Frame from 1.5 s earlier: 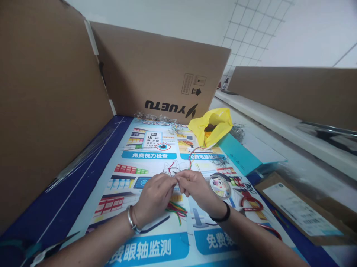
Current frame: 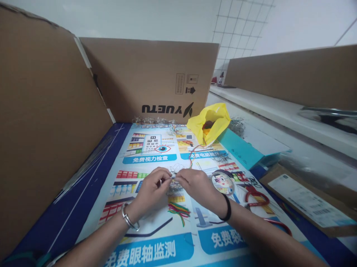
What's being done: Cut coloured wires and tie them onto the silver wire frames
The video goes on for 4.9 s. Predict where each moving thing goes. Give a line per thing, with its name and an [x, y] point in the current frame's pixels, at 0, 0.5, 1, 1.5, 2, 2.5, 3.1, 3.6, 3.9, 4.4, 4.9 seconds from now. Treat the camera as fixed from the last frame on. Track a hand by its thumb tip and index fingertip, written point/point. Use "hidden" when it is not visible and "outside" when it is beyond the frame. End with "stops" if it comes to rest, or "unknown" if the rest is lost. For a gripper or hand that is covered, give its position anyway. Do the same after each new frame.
silver wire frame: [175, 185] [170, 186] [171, 186] [172, 187] [173, 187] [172, 186] [172, 188] [171, 188] [170, 186] stops
left hand: [169, 180]/[170, 184] [167, 171]/[167, 178] [171, 177]/[166, 178] [170, 177]/[167, 180] [170, 178]/[168, 181] [171, 179]/[169, 182] [169, 180]/[168, 183] [168, 180]/[167, 183] [169, 178]/[167, 182] [168, 177]/[165, 181] [166, 178]/[161, 178]

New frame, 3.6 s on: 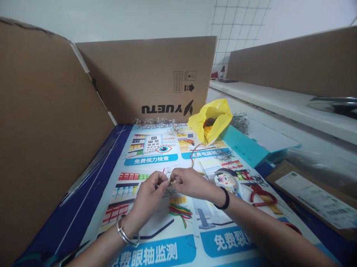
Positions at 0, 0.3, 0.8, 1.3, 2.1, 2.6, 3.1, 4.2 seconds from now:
left hand: [168, 182]/[167, 184] [168, 180]/[166, 183] [167, 179]/[165, 182] [165, 180]/[160, 180] [168, 181]/[161, 181] [167, 181]/[160, 181] [167, 182]/[161, 182] [163, 181]/[164, 182]
right hand: [176, 185]/[172, 183] [176, 183]/[172, 182] [175, 181]/[174, 185] [174, 182]/[172, 185] [172, 185]/[169, 190] [173, 179]/[172, 182] stops

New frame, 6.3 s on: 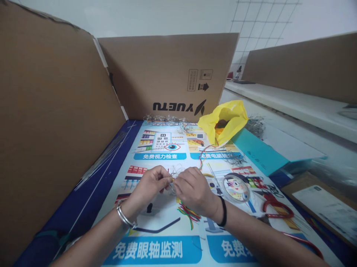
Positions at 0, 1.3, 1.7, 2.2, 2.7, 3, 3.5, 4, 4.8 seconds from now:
left hand: [174, 178]/[169, 181] [174, 181]/[169, 183] [170, 182]/[170, 182] [170, 180]/[174, 183] [170, 184]/[175, 185] [169, 183]/[174, 185] stops
right hand: [176, 183]/[177, 188] [178, 189]/[174, 188] [180, 181]/[173, 177] [178, 178]/[172, 178] [177, 178]/[170, 179] [178, 179]/[174, 182] [179, 179]/[176, 182] [180, 176]/[178, 181] [180, 179]/[178, 181]

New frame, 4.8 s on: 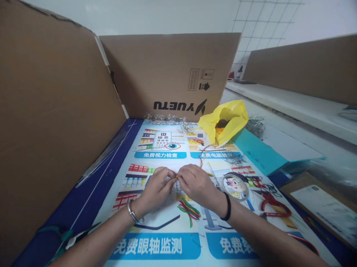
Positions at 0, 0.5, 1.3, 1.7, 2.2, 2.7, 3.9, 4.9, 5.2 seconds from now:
left hand: [173, 179]/[174, 181] [173, 178]/[175, 178] [171, 179]/[175, 179] [172, 179]/[175, 179] [171, 179]/[175, 179] [169, 179]/[173, 180] [173, 175]/[174, 179] [174, 175]/[172, 177] [172, 172]/[171, 173]

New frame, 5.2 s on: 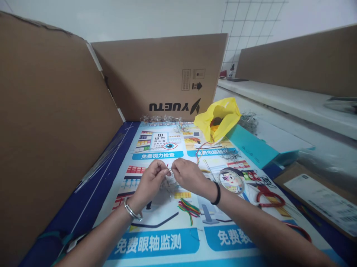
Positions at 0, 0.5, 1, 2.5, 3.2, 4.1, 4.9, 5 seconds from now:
left hand: [167, 170]/[166, 172] [164, 172]/[166, 175] [167, 176]/[171, 178] [166, 175]/[170, 176] [169, 173]/[166, 174] stops

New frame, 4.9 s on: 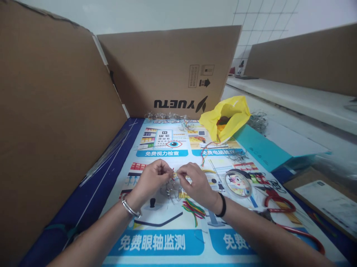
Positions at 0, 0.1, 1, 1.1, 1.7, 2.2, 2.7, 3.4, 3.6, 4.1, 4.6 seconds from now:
left hand: [173, 174]/[170, 172] [173, 173]/[170, 173] [173, 176]/[171, 175] [173, 175]/[170, 175] [174, 176]/[170, 174] [176, 177]/[171, 175] [176, 178]/[172, 176] [174, 178]/[173, 175] [174, 179]/[173, 175] [175, 179]/[172, 175] [174, 180]/[178, 182]

